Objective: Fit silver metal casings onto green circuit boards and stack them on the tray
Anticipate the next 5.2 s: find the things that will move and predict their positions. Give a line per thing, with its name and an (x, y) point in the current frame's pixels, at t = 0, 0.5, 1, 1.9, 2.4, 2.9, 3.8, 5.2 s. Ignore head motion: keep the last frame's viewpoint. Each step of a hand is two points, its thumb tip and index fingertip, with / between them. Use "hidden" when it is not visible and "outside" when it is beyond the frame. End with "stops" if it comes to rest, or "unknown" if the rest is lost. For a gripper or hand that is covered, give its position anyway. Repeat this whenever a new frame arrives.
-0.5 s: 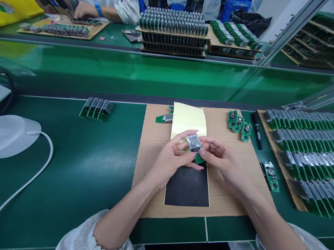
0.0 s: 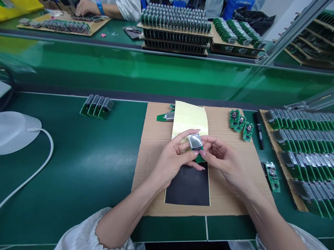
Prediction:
green circuit board with silver display: (197, 147) (198, 147) (199, 150) (197, 152) (200, 146) (160, 122) hidden (109, 106)
left hand: (202, 152)/(200, 131) (202, 153)/(199, 130) (197, 153)/(201, 135) (193, 155)/(206, 137) (193, 145)/(191, 124) (162, 129)/(158, 120) (133, 112)/(127, 109) (181, 136)/(192, 136)
right hand: (199, 151)/(198, 141) (201, 149)/(198, 143) (202, 152)/(198, 146) (201, 152)/(197, 142) (205, 147)/(198, 138) (198, 151)/(193, 139) (208, 141)/(202, 137) (209, 141)/(207, 139)

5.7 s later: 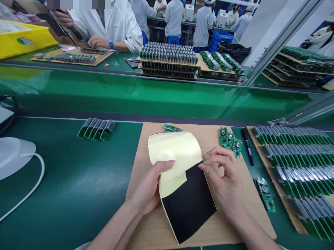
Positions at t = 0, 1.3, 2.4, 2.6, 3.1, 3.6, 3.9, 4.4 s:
green circuit board with silver display: (265, 194) (265, 194) (265, 194) (265, 194) (269, 191) (189, 173) (183, 162) (179, 161)
yellow backing sheet with black stickers: (181, 177) (181, 178) (183, 179) (185, 180) (181, 176) (180, 202) stops
small black adhesive strip: hidden hidden (200, 163) (216, 150) (209, 145) (202, 137) (203, 165) (194, 166)
left hand: (175, 159)/(183, 155) (174, 159)/(181, 155) (175, 158)/(180, 149) (181, 161)/(181, 152) (176, 151)/(148, 126) (193, 169)/(193, 155) (190, 166)/(179, 141) (196, 175)/(179, 143)
right hand: (202, 161)/(204, 166) (201, 161)/(202, 164) (205, 159)/(205, 163) (225, 150)/(222, 150) (269, 193)/(275, 175) (197, 174)/(201, 143) (210, 161)/(210, 166) (203, 165)/(199, 167)

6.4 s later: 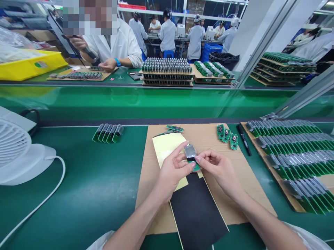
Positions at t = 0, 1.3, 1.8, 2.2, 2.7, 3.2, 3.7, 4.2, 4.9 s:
left hand: (199, 163)/(188, 142) (200, 163)/(189, 143) (198, 161)/(190, 143) (199, 161)/(190, 143) (200, 163)/(190, 143) (198, 161)/(190, 144) (198, 160)/(190, 145) (194, 157)/(185, 146) (195, 156)/(190, 139)
right hand: (195, 157)/(198, 163) (195, 156)/(198, 163) (195, 156)/(198, 162) (194, 156)/(198, 163) (196, 158)/(200, 166) (195, 157)/(198, 164) (194, 157)/(196, 162) (201, 153)/(203, 149) (197, 154)/(195, 148)

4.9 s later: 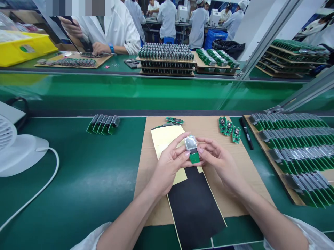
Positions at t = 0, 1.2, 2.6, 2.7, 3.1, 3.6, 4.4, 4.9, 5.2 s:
green circuit board with silver display: (192, 149) (190, 151) (197, 151) (196, 153) (132, 134) hidden hidden (140, 91) (140, 91)
yellow backing sheet with black stickers: (185, 176) (185, 176) (185, 176) (185, 176) (185, 176) (185, 176) (185, 176) (185, 176) (177, 175)
row of green circuit boards with silver displays: (102, 124) (102, 124) (102, 124) (102, 124) (102, 124) (107, 123) (141, 93) (157, 92) (157, 92)
left hand: (195, 150)/(191, 132) (198, 154)/(192, 135) (197, 153)/(194, 135) (196, 150)/(194, 136) (146, 132)/(144, 129) (118, 123)/(104, 112) (146, 96)/(139, 91) (166, 141)/(156, 130) (163, 135)/(142, 121)
right hand: (197, 147)/(195, 141) (194, 154)/(194, 146) (198, 151)/(196, 145) (198, 151)/(195, 146) (204, 147)/(198, 143) (200, 150)/(194, 147) (201, 148)/(189, 151) (197, 149)/(197, 140) (192, 152)/(195, 138)

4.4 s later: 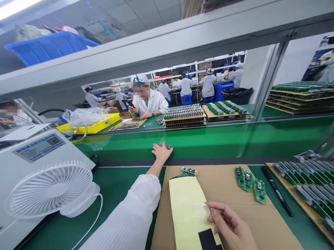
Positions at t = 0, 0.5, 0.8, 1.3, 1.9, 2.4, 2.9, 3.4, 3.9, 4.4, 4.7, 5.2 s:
green circuit board with silver display: (260, 191) (260, 191) (260, 191) (260, 191) (260, 191) (260, 191) (260, 191) (260, 191) (260, 185) (272, 188) (238, 183) (198, 208)
yellow backing sheet with black stickers: (196, 235) (201, 243) (190, 237) (195, 225) (200, 234) (201, 234) (199, 236) (200, 237) (190, 211) (187, 211) stops
row of green circuit boards with silver displays: (166, 146) (228, 156) stops
small black adhesive strip: hidden hidden hidden hidden hidden hidden hidden (210, 218) (269, 160) (254, 161) (244, 162) (211, 202)
left hand: (169, 146)/(164, 142) (183, 193)/(176, 180) (179, 189)/(164, 173) (193, 200)/(192, 186) (199, 212)/(199, 197) (199, 210)/(198, 195) (199, 214)/(198, 197) (199, 215)/(197, 192) (189, 191)/(175, 176) (185, 190)/(167, 166) (187, 196)/(183, 182) (190, 198)/(195, 189)
right hand: (213, 207)/(206, 208) (215, 206)/(215, 194) (206, 210)/(212, 192) (212, 209)/(208, 202) (210, 209)/(210, 210) (215, 209)/(213, 213) (211, 210)/(212, 212) (215, 211)/(214, 216) (251, 179)/(264, 162) (279, 188)/(278, 167) (240, 190)/(249, 167) (217, 207)/(219, 204)

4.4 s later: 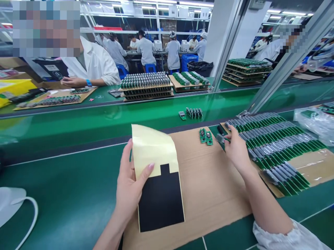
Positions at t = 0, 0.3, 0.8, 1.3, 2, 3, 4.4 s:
green circuit board with silver display: (222, 141) (202, 142) (167, 172) (172, 174) (176, 177) (178, 177) (177, 187)
small black adhesive strip: (214, 121) (207, 122) (180, 162) (182, 140) (179, 143) (179, 144) (175, 151)
left hand: (154, 160)/(130, 141) (157, 164)/(151, 153) (161, 165)/(165, 156) (175, 176)/(171, 157) (179, 177)/(177, 161) (176, 178)/(178, 160) (177, 185)/(179, 178)
right hand: (226, 140)/(227, 125) (204, 146)/(210, 126) (186, 165)/(187, 162) (182, 173)/(187, 145) (180, 176)/(184, 147) (182, 173)/(185, 147) (185, 178)/(176, 156)

